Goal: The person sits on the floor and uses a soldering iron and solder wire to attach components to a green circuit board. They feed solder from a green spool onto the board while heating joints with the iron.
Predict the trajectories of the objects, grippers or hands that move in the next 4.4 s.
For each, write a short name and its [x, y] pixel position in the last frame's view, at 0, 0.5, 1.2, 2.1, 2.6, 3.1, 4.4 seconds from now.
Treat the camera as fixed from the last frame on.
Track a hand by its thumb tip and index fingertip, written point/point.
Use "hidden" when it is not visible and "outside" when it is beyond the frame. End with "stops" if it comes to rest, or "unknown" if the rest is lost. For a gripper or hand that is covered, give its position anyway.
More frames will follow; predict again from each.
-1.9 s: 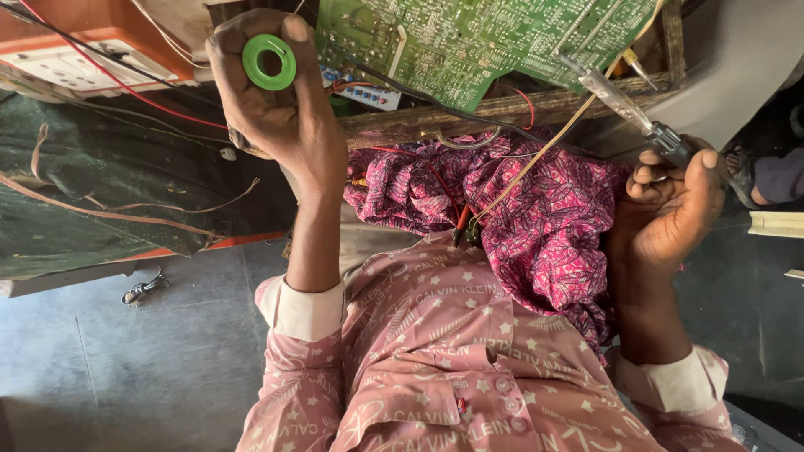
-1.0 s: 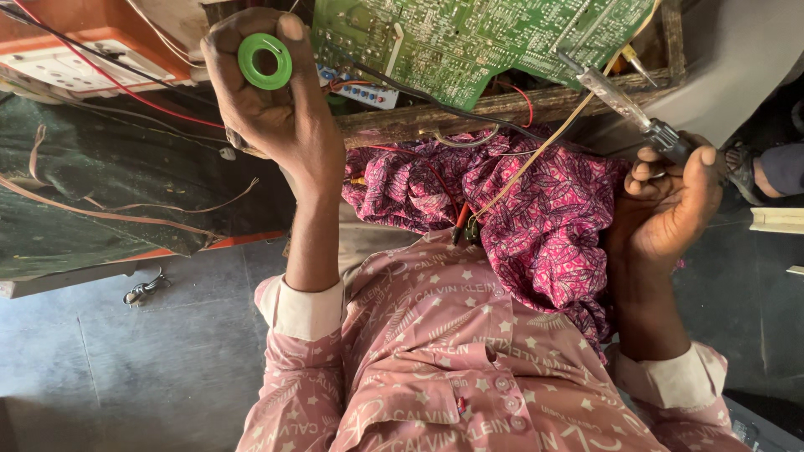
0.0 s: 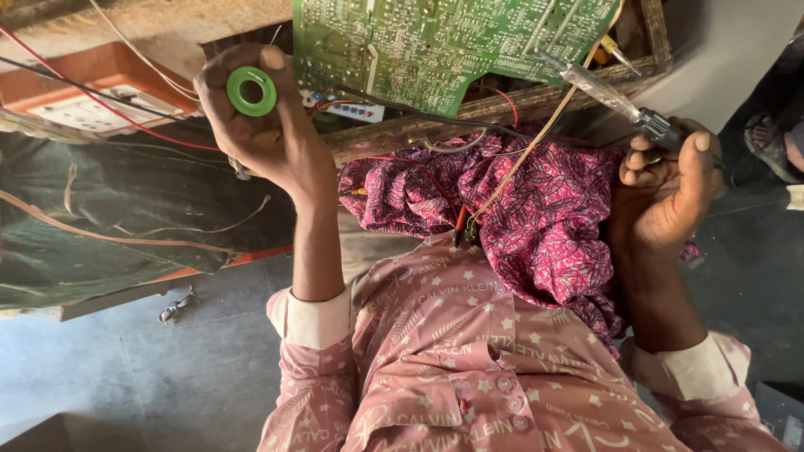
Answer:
green solder wire spool: [251, 92] [284, 66] [279, 46] [276, 27] [278, 24] [272, 34] [208, 64]
soldering iron with black handle: [631, 112] [654, 98] [656, 88] outside hidden hidden [670, 43]
left hand: [270, 53]/[260, 61] [307, 27]/[292, 33] [303, 6]/[285, 6] outside outside outside [225, 15]/[212, 26]
right hand: [705, 143]/[670, 138] [725, 127]/[699, 121] [730, 119]/[705, 111] outside outside outside [779, 64]/[726, 73]

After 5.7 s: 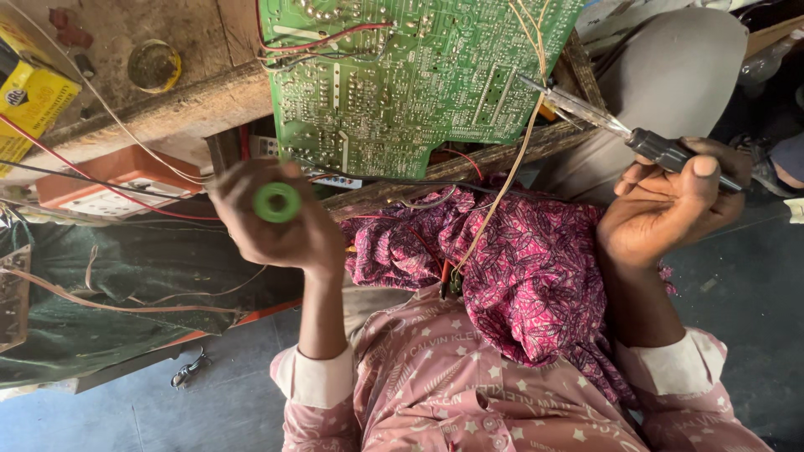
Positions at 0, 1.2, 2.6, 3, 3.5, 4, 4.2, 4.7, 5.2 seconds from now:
green solder wire spool: [276, 203] [483, 117] [488, 118] [487, 119] [484, 120] [488, 119] stops
soldering iron with black handle: [627, 134] [620, 135] [621, 138] [618, 140] [615, 140] [613, 145] [617, 147] stops
left hand: [284, 155]/[274, 167] [480, 120]/[486, 91] [488, 112]/[490, 92] [487, 113]/[489, 93] [482, 118]/[487, 95] [489, 115]/[492, 94] [492, 114]/[493, 94] stops
right hand: [708, 162]/[683, 151] [698, 166]/[672, 155] [696, 167]/[671, 157] [684, 174]/[672, 159] [687, 172]/[670, 158] [679, 178]/[663, 166] [692, 179]/[671, 168] stops

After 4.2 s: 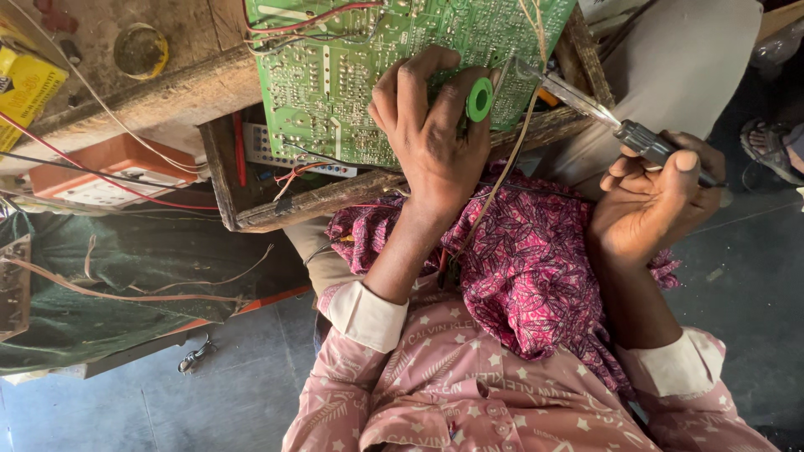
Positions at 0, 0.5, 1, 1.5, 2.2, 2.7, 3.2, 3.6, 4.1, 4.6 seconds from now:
right hand: [694, 158]/[672, 147] [698, 155]/[668, 151] [695, 158]/[667, 149] [694, 156]/[666, 149] [695, 152]/[668, 148] [678, 156]/[662, 153] [692, 158]/[662, 153] [692, 161]/[665, 152] [693, 160]/[664, 152] [690, 159]/[657, 153]

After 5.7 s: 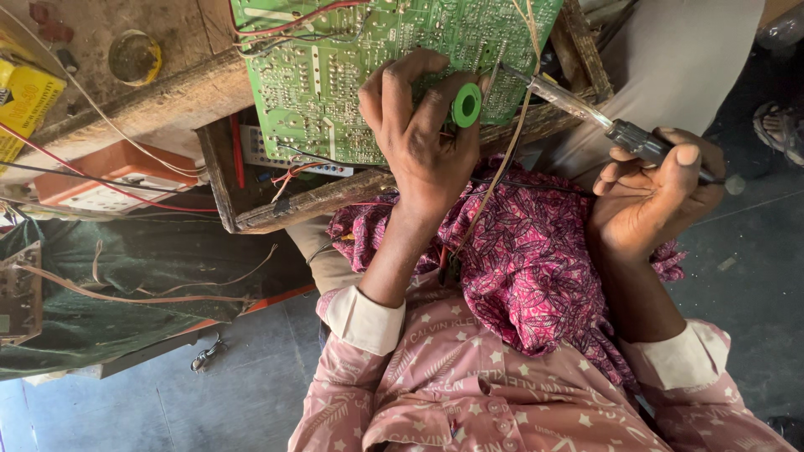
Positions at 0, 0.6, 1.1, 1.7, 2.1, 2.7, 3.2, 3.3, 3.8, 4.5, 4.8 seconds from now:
green solder wire spool: [466, 105] [468, 104] [446, 122] [376, 143] [377, 144] [397, 134] [426, 112] [426, 109] [431, 104] stops
soldering iron with black handle: [608, 126] [608, 126] [762, 65] outside outside outside [603, 128] [591, 128] [577, 126] stops
left hand: [477, 87]/[469, 77] [478, 88]/[469, 77] [470, 99]/[450, 95] [405, 121]/[382, 120] [406, 120]/[386, 116] [410, 120]/[392, 108] [417, 120]/[414, 85] [416, 122]/[414, 81] [419, 117]/[419, 78] stops
right hand: [693, 150]/[658, 145] [694, 152]/[658, 148] outside outside outside outside [712, 143]/[692, 139] [686, 147]/[660, 143] [666, 147]/[650, 135] stops

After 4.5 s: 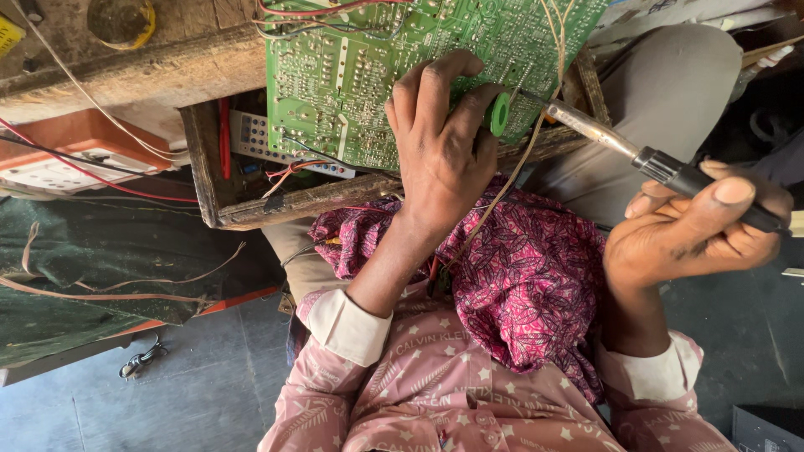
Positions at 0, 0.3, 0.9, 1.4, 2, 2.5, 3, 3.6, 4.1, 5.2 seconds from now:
green solder wire spool: [499, 114] [498, 114] [497, 115] [496, 117] [496, 118] [497, 119] [497, 121] [478, 171] [458, 188] [458, 147]
soldering iron with black handle: [638, 156] [638, 157] [635, 158] [630, 161] [631, 166] [631, 166] [634, 167] outside outside [724, 142]
left hand: [479, 128]/[494, 87] [478, 129]/[494, 88] [478, 128]/[494, 87] [475, 133]/[492, 92] [476, 132]/[495, 93] [476, 135]/[493, 92] [475, 139]/[493, 96] [492, 153]/[488, 143] [482, 166]/[463, 160] [453, 149]/[455, 121]
right hand: [741, 189]/[708, 173] [739, 190]/[709, 171] [734, 194]/[707, 174] [727, 198]/[701, 177] [727, 201]/[705, 180] [727, 200]/[698, 181] [735, 203]/[707, 183] outside/[803, 36] outside/[768, 24] [774, 180]/[740, 171]

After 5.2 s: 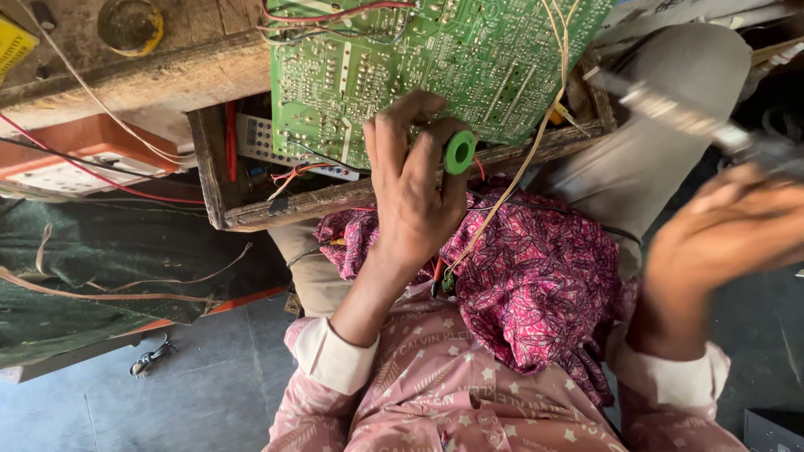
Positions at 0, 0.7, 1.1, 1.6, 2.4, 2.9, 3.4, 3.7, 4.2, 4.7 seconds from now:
green solder wire spool: [460, 152] [497, 125] stops
soldering iron with black handle: [735, 142] [642, 166] [638, 165] [637, 166] [633, 173] stops
left hand: [455, 153]/[456, 125] [483, 137]/[491, 97] [484, 140]/[492, 97] unknown
right hand: [788, 181]/[752, 172] [735, 192]/[699, 184] [728, 195]/[695, 184] [725, 200]/[701, 185] [718, 209]/[684, 191] [721, 209]/[687, 193] [719, 205]/[686, 188] [717, 207]/[683, 187] [712, 206]/[678, 186] [715, 209]/[689, 191]

